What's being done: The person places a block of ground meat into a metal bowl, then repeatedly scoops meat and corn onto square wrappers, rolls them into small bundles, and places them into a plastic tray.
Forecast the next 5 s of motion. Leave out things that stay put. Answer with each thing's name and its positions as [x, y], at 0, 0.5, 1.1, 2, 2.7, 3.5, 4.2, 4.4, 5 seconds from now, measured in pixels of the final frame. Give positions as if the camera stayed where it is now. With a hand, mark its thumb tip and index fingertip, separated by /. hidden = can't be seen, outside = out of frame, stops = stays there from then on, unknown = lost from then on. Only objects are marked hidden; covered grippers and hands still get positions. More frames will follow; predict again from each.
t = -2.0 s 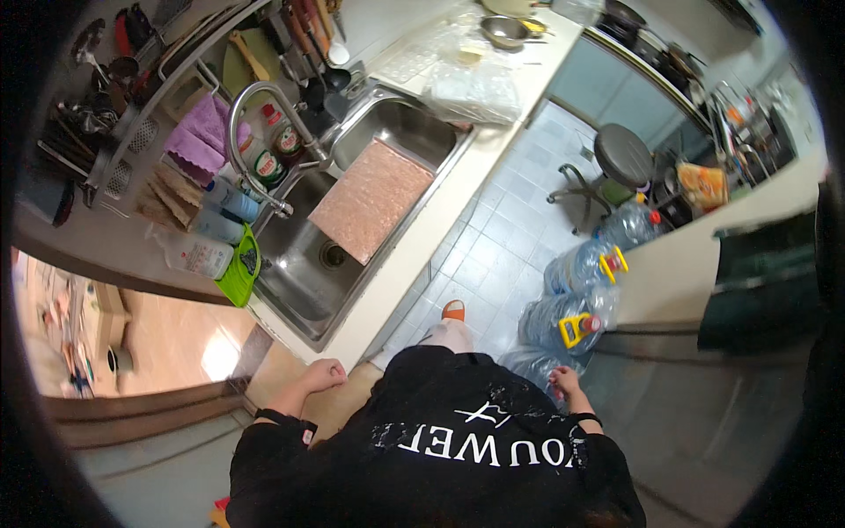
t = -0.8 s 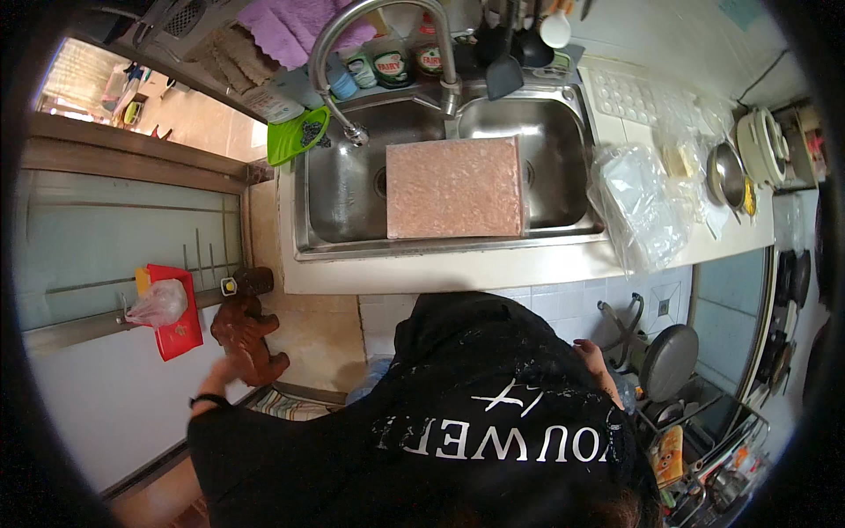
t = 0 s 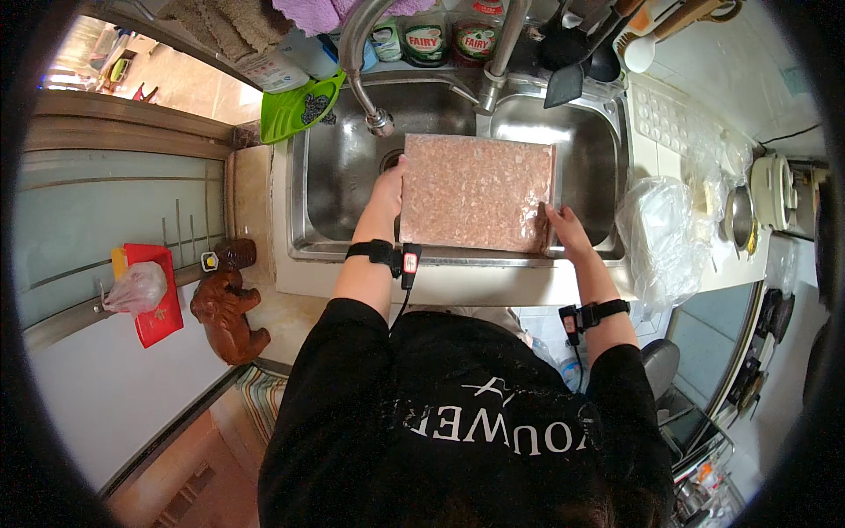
left hand: [407, 157]/[410, 167] [427, 172]/[418, 178] [422, 170]/[411, 173] [421, 160]/[417, 165] [400, 142]/[406, 146] [443, 180]/[415, 169] [452, 206]/[440, 158] [462, 211]/[464, 175] [463, 172]/[470, 173]
right hand: [547, 203]/[551, 206] [532, 210]/[537, 221] [538, 214]/[535, 224] [540, 218]/[543, 221] [542, 232]/[548, 230] [542, 218]/[550, 222] [535, 240]/[561, 215] [542, 239]/[553, 219] [545, 234]/[550, 220]

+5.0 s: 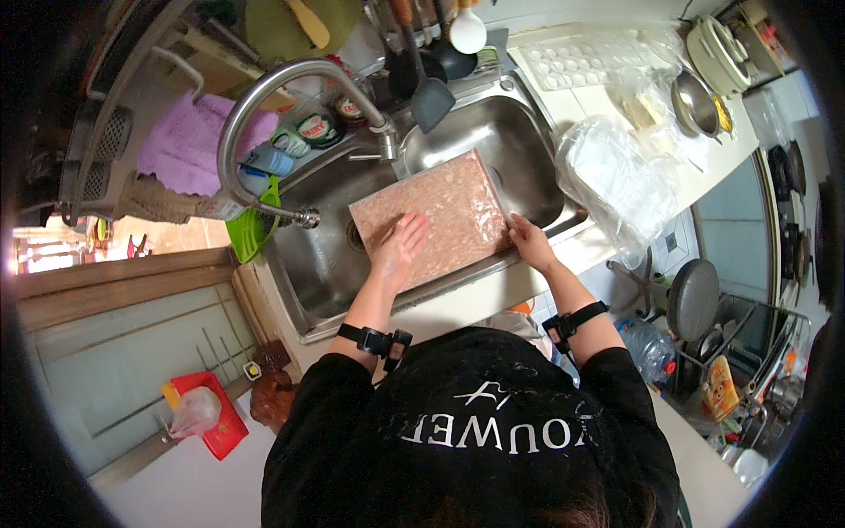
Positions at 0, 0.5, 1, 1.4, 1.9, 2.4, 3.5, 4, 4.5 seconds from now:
left hand: [400, 219]/[412, 214] [394, 217]/[400, 232] [392, 236]/[381, 212] [632, 189]/[634, 158] [691, 188]/[693, 176] [673, 188]/[677, 176] [689, 216]/[695, 205] [682, 276]/[677, 275] [669, 296]/[668, 290]
right hand: [509, 231]/[511, 215] [501, 240]/[507, 217] [539, 280]/[530, 273] [653, 306]/[648, 304] [715, 246]/[719, 242] [722, 168]/[725, 159] [715, 148]/[718, 145] [721, 149]/[722, 142] [723, 151]/[723, 142]

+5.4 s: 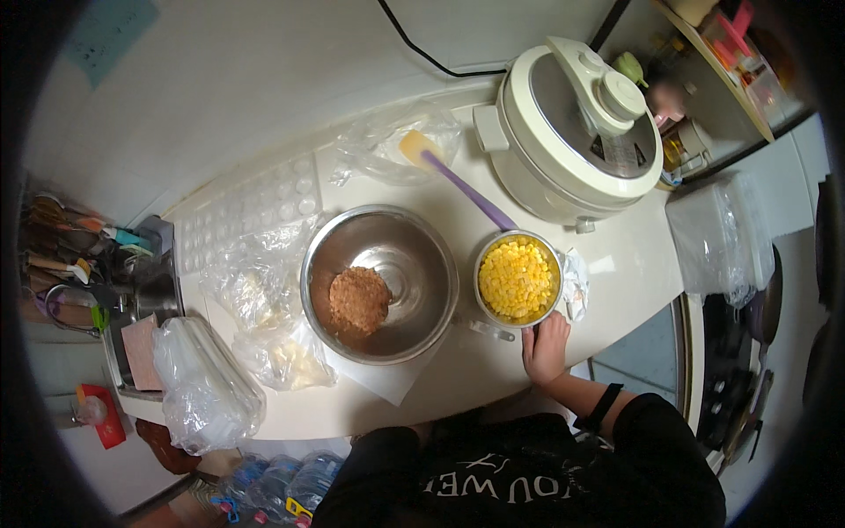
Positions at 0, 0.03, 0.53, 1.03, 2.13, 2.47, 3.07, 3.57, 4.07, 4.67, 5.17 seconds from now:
clear plastic tray with round wells: hidden hidden hidden hidden [234, 233] [234, 233] [260, 195] [253, 179] [316, 263] [401, 396] [401, 385]
left hand: [457, 407]/[454, 397] [456, 407]/[453, 397] [455, 405]/[450, 392] [286, 389]/[288, 386] [307, 376]/[303, 375] [292, 390]/[290, 381] [213, 218]/[201, 215] [202, 221]/[200, 223] [245, 340]/[241, 336] [338, 406]/[335, 400] [339, 413]/[332, 402]
right hand: [525, 329]/[536, 317] [525, 329]/[536, 316] [520, 312]/[533, 298] [522, 296]/[535, 283] [529, 298]/[538, 286] [543, 306]/[544, 294] [539, 313]/[540, 306] [532, 319]/[535, 308] [538, 330]/[538, 328] [468, 426]/[468, 416] [488, 387]/[489, 374]

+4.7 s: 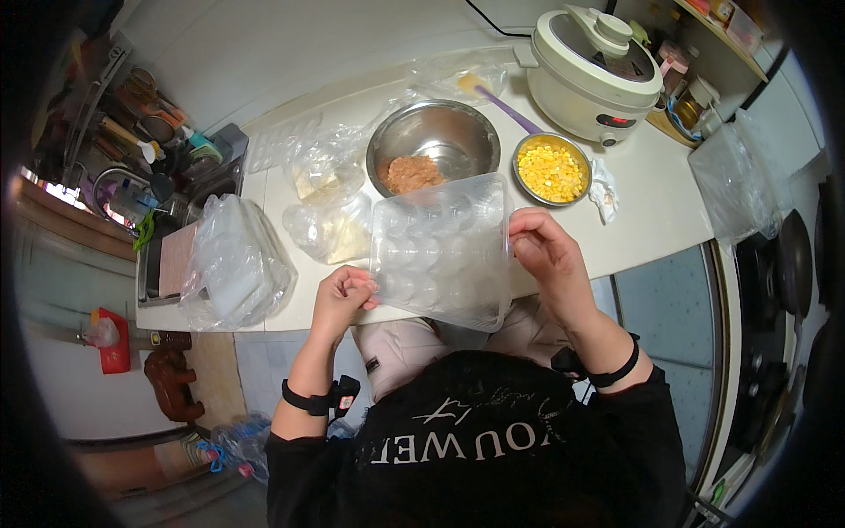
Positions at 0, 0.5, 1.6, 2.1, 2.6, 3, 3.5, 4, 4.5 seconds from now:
plastic bag of square wrappers: [331, 230] [331, 230] [317, 224] [305, 251] [323, 245] [318, 244] [305, 237] [299, 228] [299, 228]
square dough wrapper: hidden hidden hidden hidden hidden hidden [339, 237] [340, 238] [290, 230]
left hand: [371, 284]/[369, 278] [370, 293]/[365, 282] [365, 228]/[357, 214] [315, 293]/[311, 284] [336, 250]/[317, 241] [335, 254]/[319, 242] [350, 260]/[343, 254] [341, 254]/[341, 254] [265, 239]/[276, 226]
right hand: [505, 251]/[506, 232] [526, 250]/[527, 234] [550, 231]/[549, 228] [566, 234]/[567, 233] stops

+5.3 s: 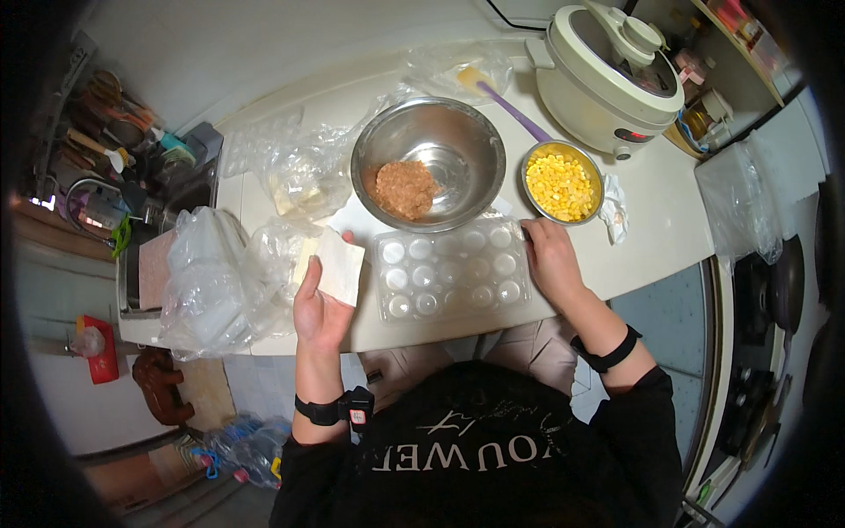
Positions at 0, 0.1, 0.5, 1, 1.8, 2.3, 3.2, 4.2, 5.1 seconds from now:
square dough wrapper: [337, 267] [334, 268] [329, 192] [354, 201] [361, 208] [362, 209] [365, 210] [352, 204] [367, 262]
flat metal spreader: [516, 222] [513, 224] [517, 236] [541, 235] [447, 166] [449, 166] [439, 183] [445, 157] [428, 263]
left hand: [308, 259]/[331, 234] [307, 255]/[330, 233] [301, 183]/[328, 168] [326, 190]/[350, 178] [334, 198]/[357, 188] [336, 197]/[356, 187] [338, 199]/[357, 190] [325, 198]/[349, 184] [323, 253]/[372, 218]
right hand: [528, 244]/[524, 227] [526, 246]/[524, 230] [531, 251]/[533, 241] [568, 256]/[571, 251] [477, 166]/[475, 168] [483, 174]/[478, 162] [462, 181]/[452, 178] [470, 167]/[456, 158] [504, 305]/[447, 281]

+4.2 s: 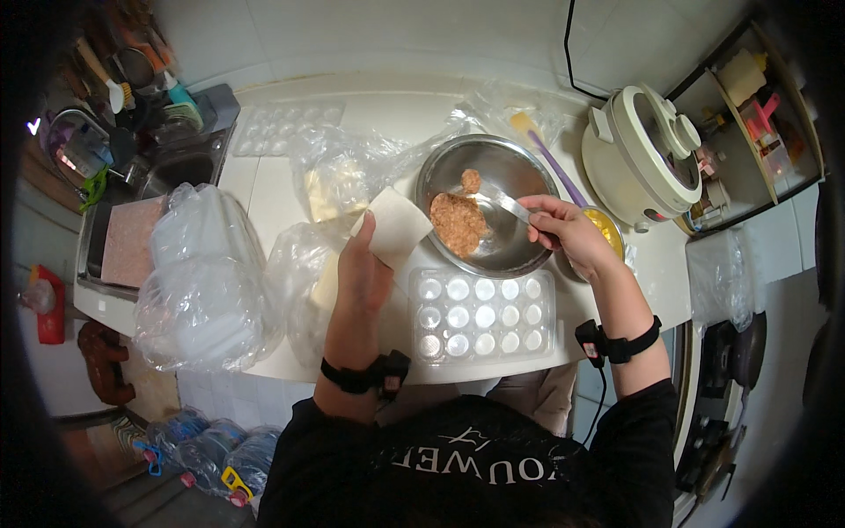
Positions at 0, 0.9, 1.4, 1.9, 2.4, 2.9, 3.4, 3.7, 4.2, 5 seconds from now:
square dough wrapper: [393, 226] [434, 301] [466, 327] [448, 305] [447, 300] [458, 307] [460, 310] [445, 307] [388, 309] [479, 346]
flat metal spreader: [504, 202] [504, 314] [492, 350] [528, 337] [522, 318] [498, 342] [494, 328] [504, 324] [615, 261] [462, 306]
left hand: [368, 213]/[391, 202] [392, 285]/[448, 255] [412, 314]/[471, 278] [402, 294]/[450, 263] [401, 287]/[448, 259] [418, 287]/[463, 266] [417, 289]/[466, 269] [402, 286]/[450, 262] [345, 297]/[380, 265] [456, 315]/[491, 301]
right hand: [531, 219]/[515, 205] [556, 355]/[528, 333] [538, 377]/[508, 363] [561, 366]/[537, 345] [562, 357]/[549, 331] [540, 358]/[520, 335] [539, 352]/[519, 332] [548, 355]/[529, 332] [604, 292]/[603, 287] [517, 324]/[506, 328]

